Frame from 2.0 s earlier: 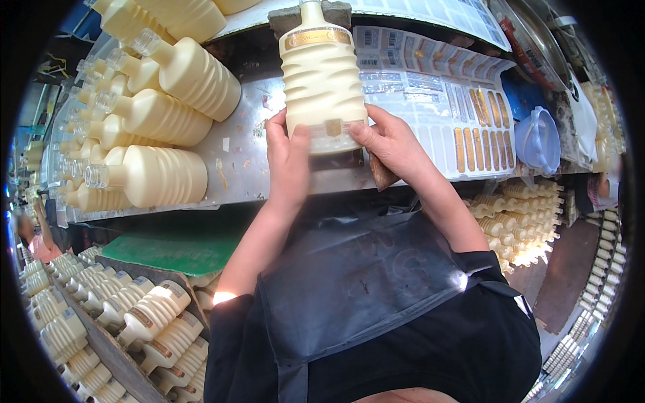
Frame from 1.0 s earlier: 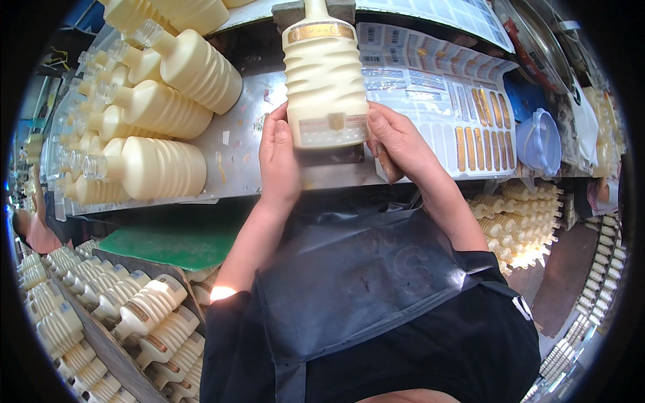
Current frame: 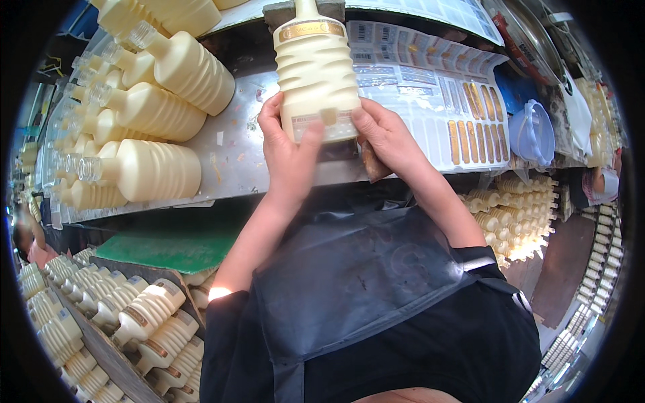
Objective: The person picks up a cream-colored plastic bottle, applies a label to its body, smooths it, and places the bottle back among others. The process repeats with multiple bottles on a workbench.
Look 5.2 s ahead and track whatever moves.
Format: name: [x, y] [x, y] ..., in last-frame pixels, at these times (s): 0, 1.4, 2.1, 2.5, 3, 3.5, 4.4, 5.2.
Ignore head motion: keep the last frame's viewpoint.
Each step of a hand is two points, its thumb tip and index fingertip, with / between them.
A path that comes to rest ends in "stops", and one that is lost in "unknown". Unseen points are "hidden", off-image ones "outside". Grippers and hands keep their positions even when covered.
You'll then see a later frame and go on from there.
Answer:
brown scraper card: [373, 162] [356, 140] [362, 142] [348, 134] [357, 137] [382, 133] [382, 133] [370, 133]
left hand: [318, 120]/[279, 96] [290, 107]/[280, 92] [328, 138]/[284, 100] [336, 133]/[300, 98] [304, 115]/[283, 98] [287, 119]/[284, 101] [312, 128]/[289, 97] [325, 139]/[288, 101]
right hand: [352, 111]/[342, 110] [357, 133]/[364, 113] [363, 133]/[369, 113] [349, 130]/[351, 112] [361, 124]/[366, 110] [384, 121]/[389, 108] [386, 118]/[390, 103] [376, 119]/[380, 106]

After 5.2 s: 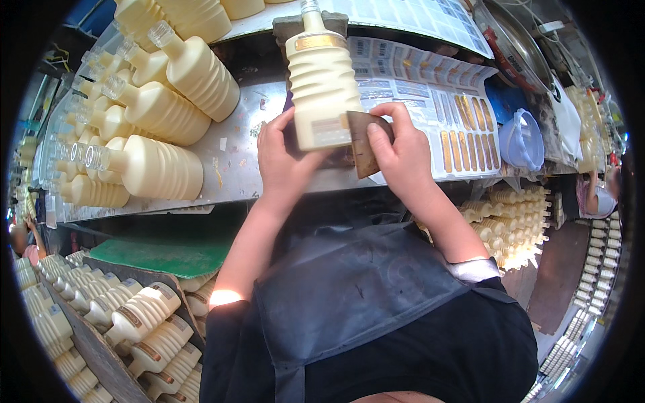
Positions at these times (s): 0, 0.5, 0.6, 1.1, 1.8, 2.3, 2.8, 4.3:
cream ribbed bottle: [324, 88] [322, 87] [322, 86] [321, 86] [318, 85] [310, 81] [295, 142] hidden
brown scraper card: [368, 141] [365, 141] [370, 134] [361, 122] [349, 50] [332, 84] [307, 140] [263, 103]
left hand: [324, 147]/[292, 109] [312, 129]/[282, 103] [302, 120]/[284, 101] [295, 124]/[285, 105] [263, 67]/[282, 64] [281, 38]/[290, 31] [273, 85]/[256, 87] unknown
right hand: [373, 127]/[378, 116] [371, 129]/[373, 119] [373, 122]/[376, 113] [364, 114]/[374, 96] [355, 48]/[352, 30] [307, 104]/[287, 81] [338, 136]/[322, 121] [268, 95]/[242, 82]

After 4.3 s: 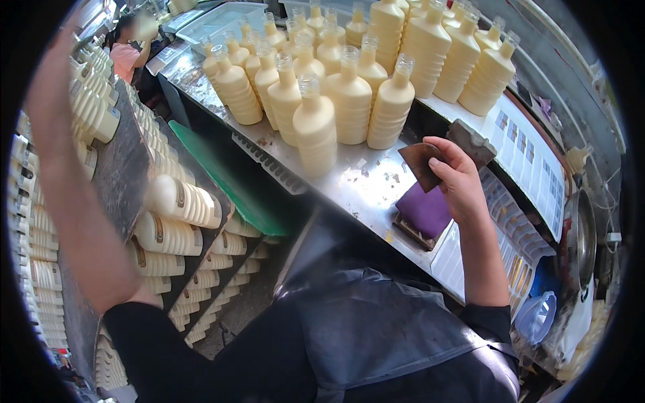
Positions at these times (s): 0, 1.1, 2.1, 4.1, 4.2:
cream ribbed bottle: [315, 131] [447, 181] [439, 172] [443, 188] [442, 189]
brown scraper card: [422, 164] [451, 241] hidden [467, 209] [478, 208]
gold strip label: [487, 286] [487, 286] [482, 288] [467, 159] [467, 159]
right hand: [430, 163]/[421, 141] [453, 201]/[464, 192] [459, 313]/[470, 300] [478, 172]/[478, 173] [485, 170]/[482, 167]

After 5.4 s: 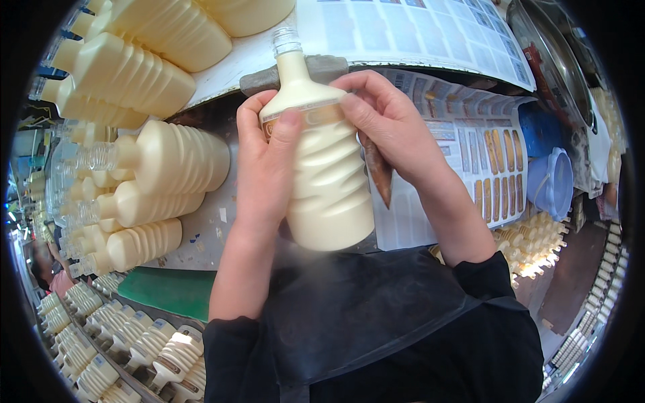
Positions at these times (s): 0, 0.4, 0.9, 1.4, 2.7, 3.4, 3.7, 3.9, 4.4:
brown scraper card: [378, 171] [374, 171] [348, 117] [374, 138] [375, 165] [382, 160] [376, 162] [378, 160] [414, 105]
gold strip label: [307, 118] [307, 117] [302, 117] [307, 116] [312, 117] [322, 113] [317, 114] [315, 115] [327, 111]
left hand: [291, 105]/[279, 96] [288, 105]/[279, 95] [285, 107]/[281, 96] [242, 111]/[283, 92] [265, 105]/[293, 97] [284, 101]/[295, 103] [274, 107]/[291, 106] [266, 110]/[291, 103] [329, 153]/[303, 110]
right hand: [341, 96]/[331, 93] [337, 101]/[331, 95] [364, 100]/[361, 78] [362, 96]/[358, 82] [338, 100]/[335, 97] [347, 97]/[340, 93] [342, 100]/[338, 96] [343, 98]/[339, 94] [425, 79]/[410, 73]

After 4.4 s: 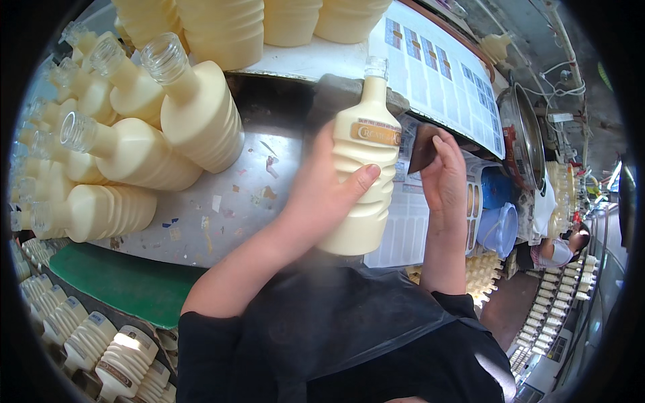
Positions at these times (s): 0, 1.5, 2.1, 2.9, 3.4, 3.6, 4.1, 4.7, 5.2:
brown scraper card: [423, 149] [381, 186] [381, 186] [377, 185] [391, 122] [378, 135] [382, 99] [397, 108] [393, 101]
gold strip label: [375, 133] [356, 132] [356, 132] [354, 130] [352, 131] [339, 128] [341, 125] [353, 131] [355, 128]
left hand: [373, 167]/[345, 124] [341, 104]/[342, 111] [329, 99]/[341, 108] [337, 109]/[341, 108] [338, 114]/[339, 105] [328, 111]/[339, 101] [356, 186]/[344, 117] [351, 188]/[308, 113] [367, 189]/[318, 133]
right hand: [440, 133]/[428, 125] [377, 130]/[376, 121] [377, 131]/[375, 122] [375, 131]/[373, 122] [406, 120]/[410, 105] [386, 156]/[386, 139] [395, 104]/[407, 75] [400, 113]/[414, 90] [403, 99]/[411, 73]

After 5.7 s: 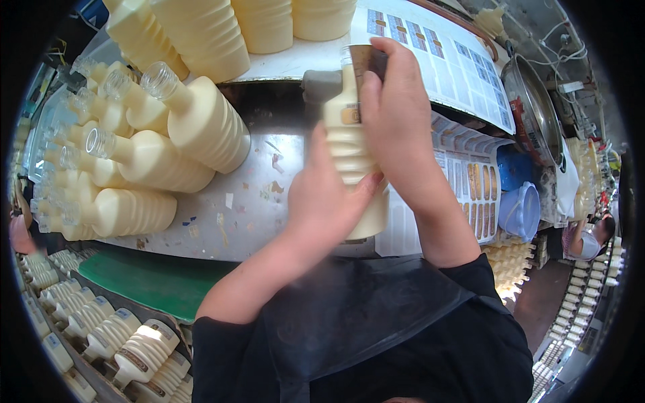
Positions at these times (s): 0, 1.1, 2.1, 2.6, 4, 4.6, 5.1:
cream ribbed bottle: [355, 161] [346, 160] [349, 158] [350, 158] [337, 162] [345, 159] [348, 159]
brown scraper card: [365, 73] [394, 91] [358, 78] [364, 80] [437, 104] [448, 155] hidden
gold strip label: [353, 115] [349, 117] [341, 116] [347, 118] [334, 122] [347, 110] [352, 110]
clear label with gold emblem: [417, 36] [417, 36] [417, 36] [417, 36] [441, 47] [452, 99] [350, 224]
left hand: [374, 175]/[320, 125] [342, 138]/[317, 109] [371, 153]/[329, 103] [361, 169]/[326, 104] [332, 177]/[299, 130] [345, 219]/[300, 160] [344, 225]/[303, 161]
right hand: [368, 76]/[378, 43] [396, 94]/[408, 69] [366, 72]/[371, 50] [369, 84]/[378, 55] [439, 77]/[435, 75] [447, 113]/[444, 106] [381, 232]/[379, 226]

